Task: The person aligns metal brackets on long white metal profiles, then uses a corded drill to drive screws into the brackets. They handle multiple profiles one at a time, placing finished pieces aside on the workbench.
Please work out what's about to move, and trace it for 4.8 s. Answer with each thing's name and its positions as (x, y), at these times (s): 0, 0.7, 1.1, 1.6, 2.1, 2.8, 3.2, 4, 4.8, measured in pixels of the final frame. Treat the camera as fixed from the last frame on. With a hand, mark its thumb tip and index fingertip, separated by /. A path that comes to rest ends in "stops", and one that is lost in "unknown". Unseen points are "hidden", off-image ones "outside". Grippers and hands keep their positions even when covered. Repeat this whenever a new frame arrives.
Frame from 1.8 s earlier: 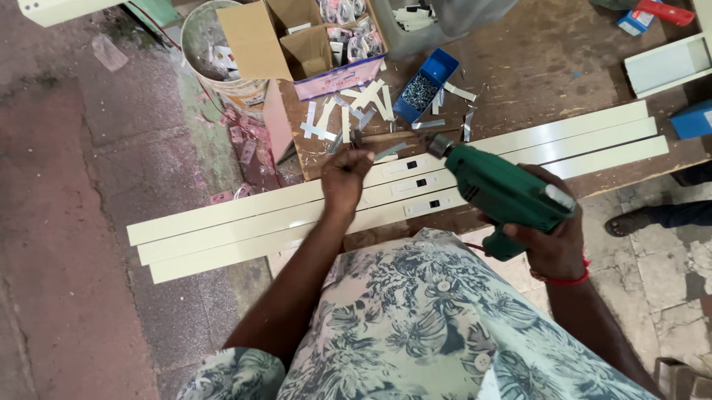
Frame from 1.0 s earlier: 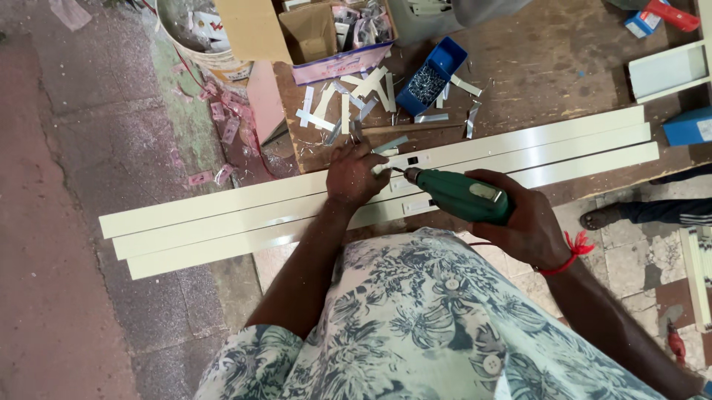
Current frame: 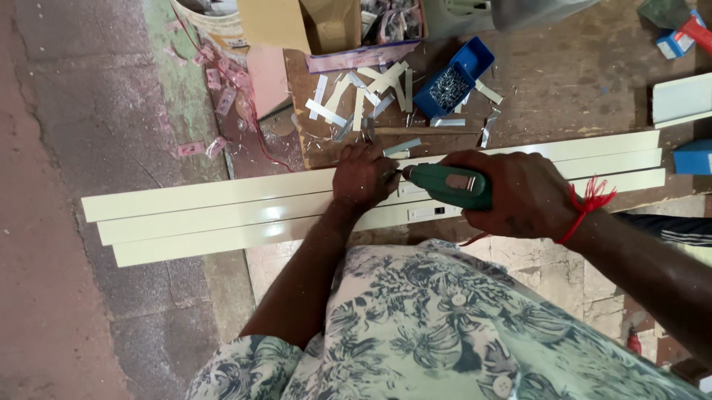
green corded drill: (451, 184) (465, 180) (543, 228) (513, 243) (507, 237) (505, 234) (512, 237) (535, 219) (501, 196)
left hand: (396, 177)/(393, 169) (395, 176)/(391, 166) (388, 147)/(387, 136) (382, 149)/(383, 139) (377, 146)/(375, 145) (380, 140)/(385, 144) (394, 141)/(398, 144) (428, 170)/(425, 163) (428, 170)/(424, 163)
right hand: (466, 216)/(446, 162) (489, 205)/(479, 147) (533, 254)/(555, 206) (506, 280)/(530, 223) (502, 276)/(522, 217) (498, 274)/(519, 213) (506, 274)/(528, 215) (525, 251)/(550, 200) (504, 227)/(518, 173)

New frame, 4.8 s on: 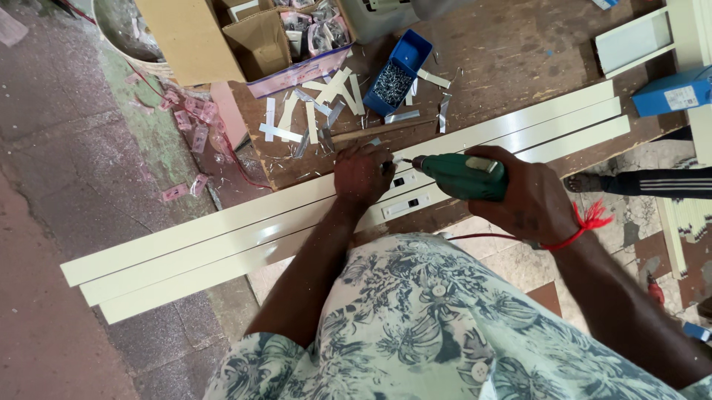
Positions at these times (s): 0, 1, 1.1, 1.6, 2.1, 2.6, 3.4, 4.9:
green corded drill: (462, 177) (438, 158) (443, 149) (513, 197) (469, 226) (473, 228) (514, 208) (411, 204)
left hand: (393, 166)/(388, 160) (394, 165)/(389, 161) (392, 166)/(388, 161) (343, 153)/(345, 142) (330, 159)/(335, 151) (333, 163)/(336, 150) (378, 199)/(372, 186) (374, 196)/(370, 189)
right hand: (471, 206)/(473, 152) (454, 185)/(443, 131) (452, 179)/(441, 122) (512, 232)/(527, 170) (473, 264)/(478, 203) (475, 267)/(480, 205) (507, 241)/(526, 182) (424, 230)/(403, 184)

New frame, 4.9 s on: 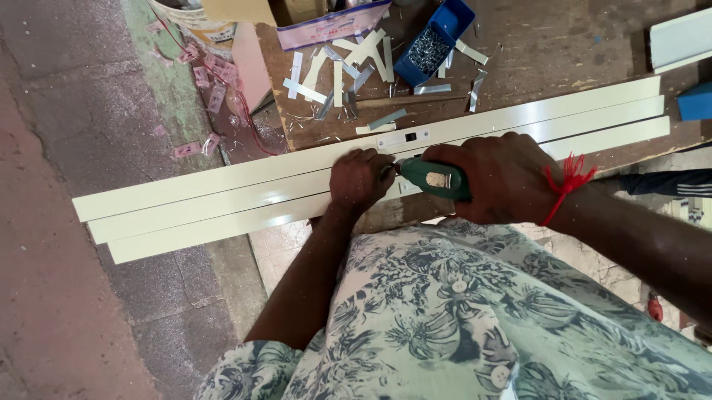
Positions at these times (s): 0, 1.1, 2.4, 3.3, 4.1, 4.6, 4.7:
green corded drill: (434, 178) (517, 203) (548, 192) (503, 193) (487, 161) (481, 158) (478, 155)
left hand: (393, 169)/(389, 162) (354, 128)/(362, 121) (409, 160)/(400, 148) (424, 161)/(419, 154) stops
right hand: (444, 205)/(428, 155) (510, 240)/(530, 182) (534, 228)/(566, 168) (504, 227)/(518, 173) (506, 191)/(493, 139) (498, 186)/(485, 135) (501, 190)/(485, 139)

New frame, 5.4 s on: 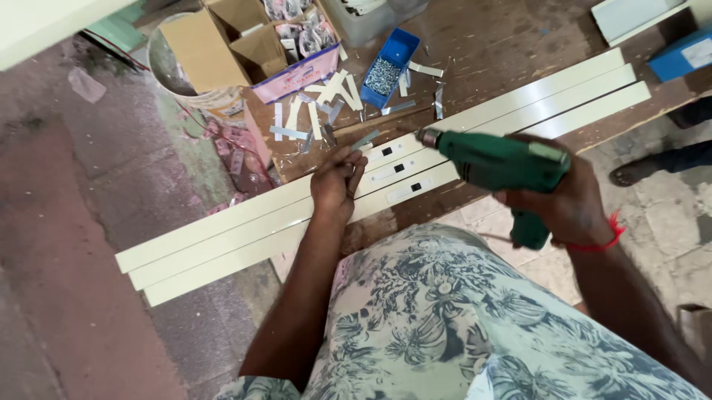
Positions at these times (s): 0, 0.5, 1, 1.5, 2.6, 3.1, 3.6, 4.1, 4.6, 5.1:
green corded drill: (503, 164) (463, 190) (465, 193) (482, 186) (453, 212) (429, 209) (420, 202) (418, 197) (513, 182) (487, 222)
left hand: (349, 168)/(349, 149) (343, 155)/(351, 150) (349, 153)/(357, 145) (381, 184)/(368, 172) (392, 205)/(388, 195) (394, 206)/(388, 197) (395, 204)/(387, 196) (396, 204)/(387, 197) (350, 184)/(354, 170) (364, 161)/(375, 153)
right hand: (498, 197)/(506, 144) (467, 227)/(469, 170) (469, 229)/(472, 173) (476, 222)/(493, 167) (465, 241)/(455, 190) (454, 231)/(424, 185) (446, 222)/(414, 182) (433, 213)/(410, 174) (504, 215)/(517, 158) (487, 259)/(495, 199)

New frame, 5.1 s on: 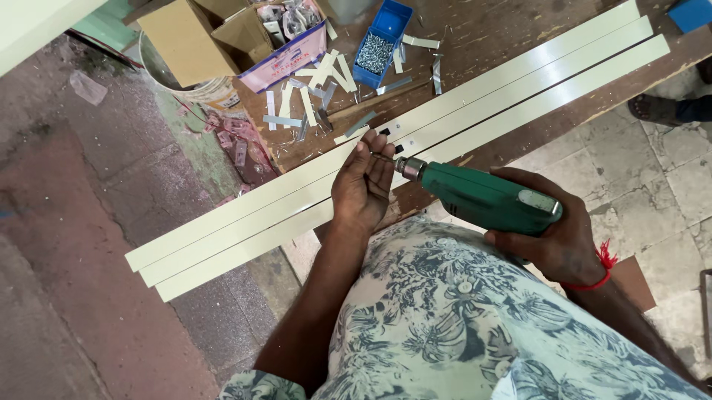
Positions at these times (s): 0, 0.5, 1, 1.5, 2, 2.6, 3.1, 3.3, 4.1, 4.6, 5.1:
green corded drill: (489, 200) (509, 194) (522, 182) (495, 182) (482, 166) (463, 157) (469, 156) (495, 154) (531, 177) (498, 184) (496, 181)
long white metal profile: (383, 134) (383, 134) (383, 134) (383, 134) (383, 134) (383, 134) (383, 134) (383, 134) (365, 136) (376, 133) (376, 133)
left hand: (360, 145)/(372, 136) (385, 146)/(387, 130) (418, 173)/(415, 166) (419, 173)/(415, 167) (419, 174)/(416, 169) (420, 173)/(416, 167) (417, 172)/(415, 170) (418, 172)/(415, 167) (348, 152)/(344, 141) (377, 185)/(358, 155) (359, 175)/(349, 160)
right hand: (491, 239)/(497, 176) (501, 231)/(522, 170) (519, 218)/(533, 159) (500, 216)/(503, 162) (498, 194)/(484, 141) (484, 176)/(456, 140) (489, 183)/(474, 135) (510, 187)/(501, 129) (529, 209)/(542, 159) (509, 216)/(506, 164) (511, 207)/(505, 162)

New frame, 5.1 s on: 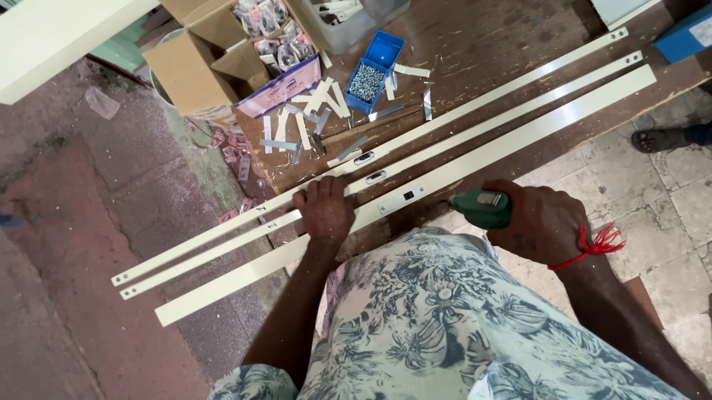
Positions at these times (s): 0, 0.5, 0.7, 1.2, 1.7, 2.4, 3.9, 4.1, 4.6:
green corded drill: (481, 208) (479, 207) (480, 206) (480, 205) (479, 203) (477, 203) (409, 152) (397, 140) (401, 158)
long white metal profile: (378, 176) (374, 166) (373, 167) (373, 167) (373, 167) (375, 166) (363, 172) stops
long white metal profile: (405, 197) (405, 197) (407, 197) (400, 183) (393, 172) (393, 173) (377, 177) stops
left hand: (352, 196)/(342, 182) (354, 188)/(344, 160) (380, 224)/(371, 196) (368, 208)/(357, 184) (356, 199)/(337, 161) (371, 192)/(366, 173) (374, 187)/(383, 164) (376, 188)/(381, 162) (375, 185)/(375, 160)
right hand: (495, 234)/(489, 189) (493, 234)/(488, 188) (492, 232)/(489, 187) (494, 229)/(488, 185) (490, 229)/(486, 185) (487, 228)/(483, 184) (431, 176)/(410, 133) (417, 159)/(392, 118) (422, 181)/(395, 137)

